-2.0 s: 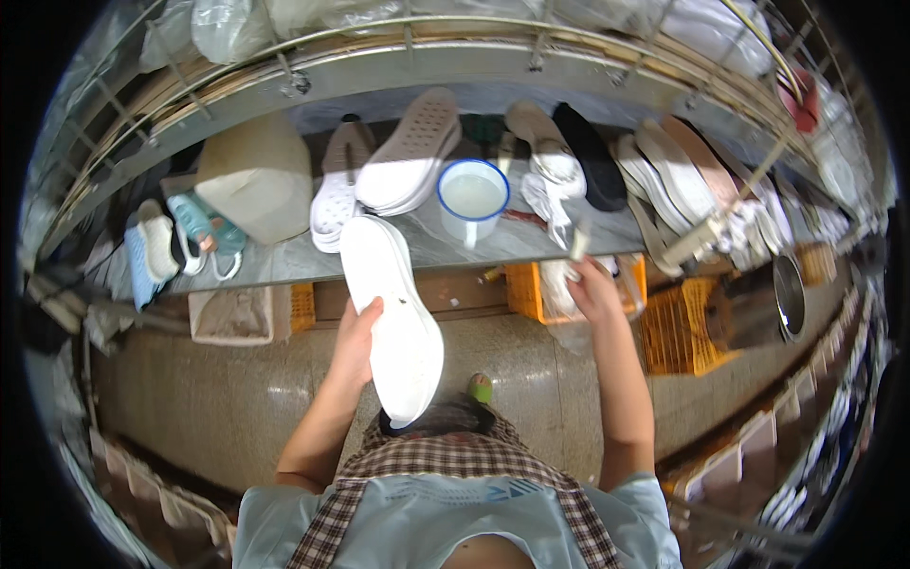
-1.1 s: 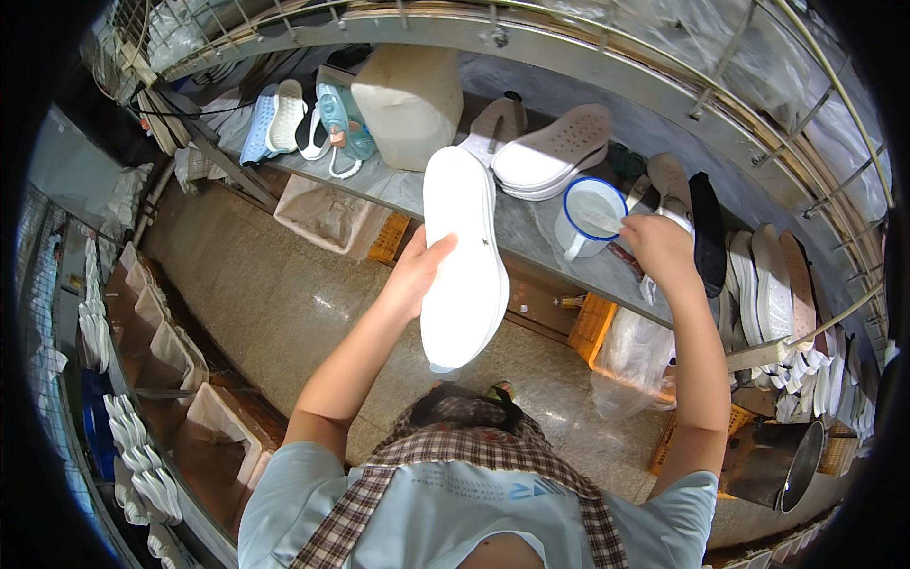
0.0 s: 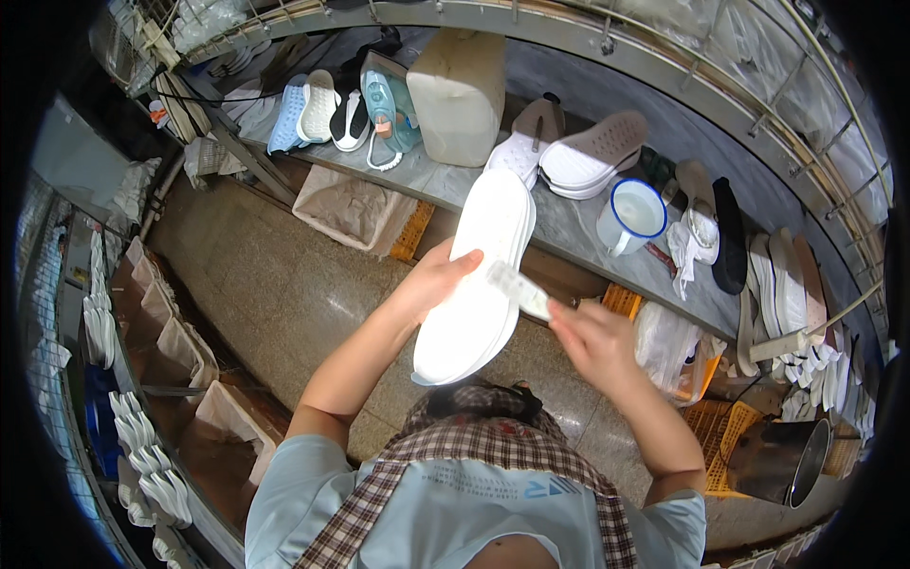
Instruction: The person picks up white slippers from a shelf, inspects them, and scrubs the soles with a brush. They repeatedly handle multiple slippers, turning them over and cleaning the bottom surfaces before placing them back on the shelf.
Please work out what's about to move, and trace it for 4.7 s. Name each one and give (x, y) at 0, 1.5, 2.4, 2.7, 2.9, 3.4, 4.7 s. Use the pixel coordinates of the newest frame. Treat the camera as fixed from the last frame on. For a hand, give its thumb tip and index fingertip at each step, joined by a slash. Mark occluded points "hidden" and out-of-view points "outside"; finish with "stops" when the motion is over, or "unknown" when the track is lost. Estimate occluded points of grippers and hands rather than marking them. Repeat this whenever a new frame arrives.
white slipper: (476, 277) (471, 305) (466, 311) (467, 308) (470, 298) (473, 255) (460, 253)
white scrub brush: (523, 292) (502, 298) (481, 311) (482, 309) (617, 186) (642, 214) (517, 277)
left hand: (482, 249)/(487, 243) (474, 275)/(489, 270) (472, 284)/(484, 270) (475, 280)/(486, 272) (467, 269)/(474, 262) (459, 233)/(460, 221) (461, 239)/(447, 222)
right hand: (555, 317)/(552, 296) (538, 326)/(535, 307) (525, 325)/(520, 307) (524, 333)/(519, 315) (628, 236)/(629, 227) (660, 224)/(668, 224) (540, 309)/(542, 286)

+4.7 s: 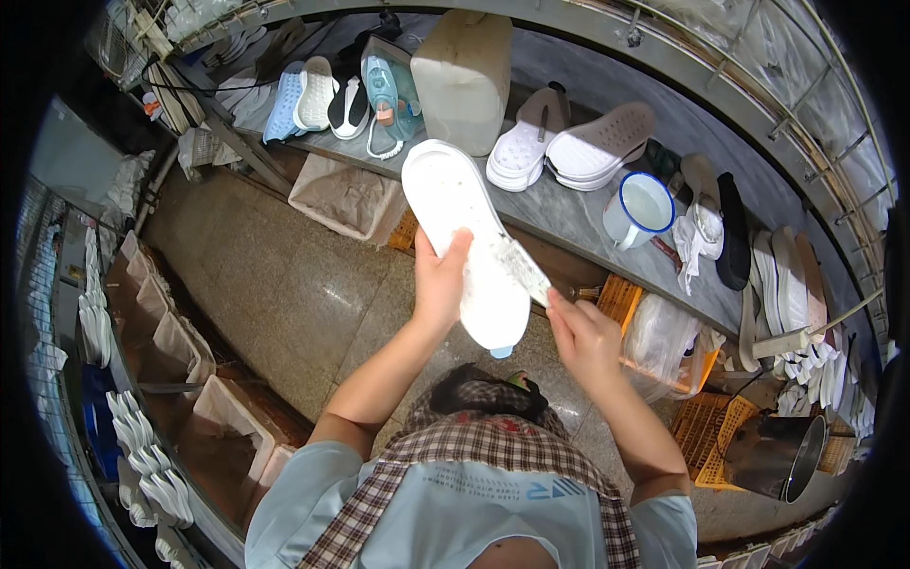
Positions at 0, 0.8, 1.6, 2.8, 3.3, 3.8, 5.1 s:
white slipper: (466, 246) (457, 245) (467, 273) (466, 314) (470, 309) (471, 311) (474, 220)
white scrub brush: (526, 272) (515, 274) (494, 306) (494, 300) (526, 296) (519, 313) (550, 271)
left hand: (467, 231)/(452, 213) (456, 237)/(436, 215) (459, 244)/(477, 243) (477, 290)/(486, 279) (486, 279)/(500, 275) (491, 283)/(502, 273) (476, 223)/(482, 201)
right hand: (549, 305)/(552, 281) (544, 315)/(545, 292) (548, 315)/(543, 291) (544, 316)/(540, 299) (562, 323)/(561, 300) (554, 342)/(553, 323) (584, 307)/(583, 286)

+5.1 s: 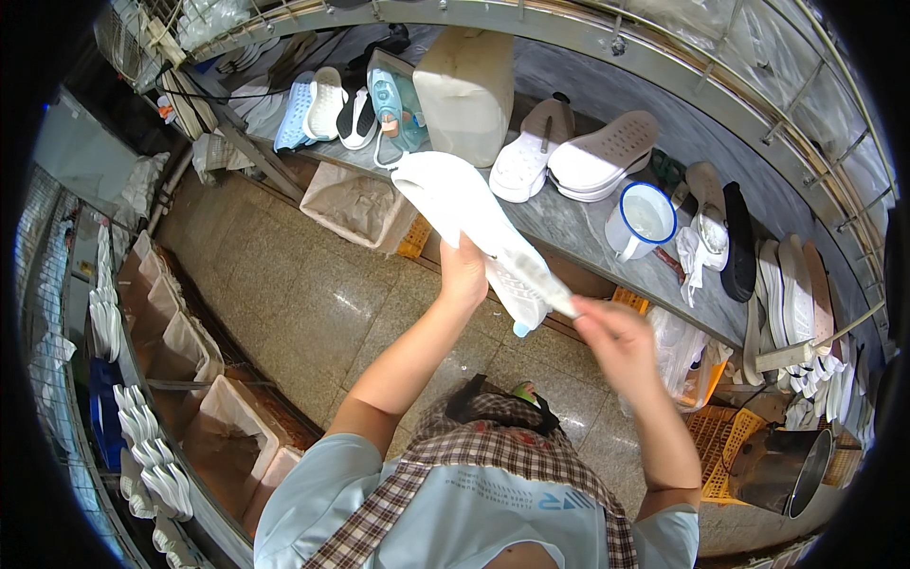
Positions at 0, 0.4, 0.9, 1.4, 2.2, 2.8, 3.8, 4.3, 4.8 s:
white slipper: (473, 230) (459, 223) (462, 237) (492, 270) (489, 295) (499, 305) (489, 327) (482, 340) (482, 351)
white scrub brush: (542, 282) (527, 280) (489, 265) (508, 274) (707, 318) hidden (679, 302) stops
small dark scraping knife: (668, 262) (668, 262) (668, 262) (668, 262) (668, 262) (666, 255) (539, 343) (504, 352) (503, 369)
left hand: (474, 233)/(482, 211) (444, 219)/(459, 198) (443, 235)/(461, 216) (483, 247)/(497, 246) (480, 258)/(500, 266) (485, 272)/(503, 277) (491, 301)/(504, 282) (487, 320)/(498, 298) (489, 335)/(494, 309)
right hand: (579, 318)/(578, 297) (554, 325)/(549, 306) (522, 320)/(519, 301) (539, 306)/(542, 285) (706, 320)/(703, 317) (671, 262)/(678, 261) (534, 350)/(545, 340) (523, 357)/(526, 353) (527, 378)/(526, 373)

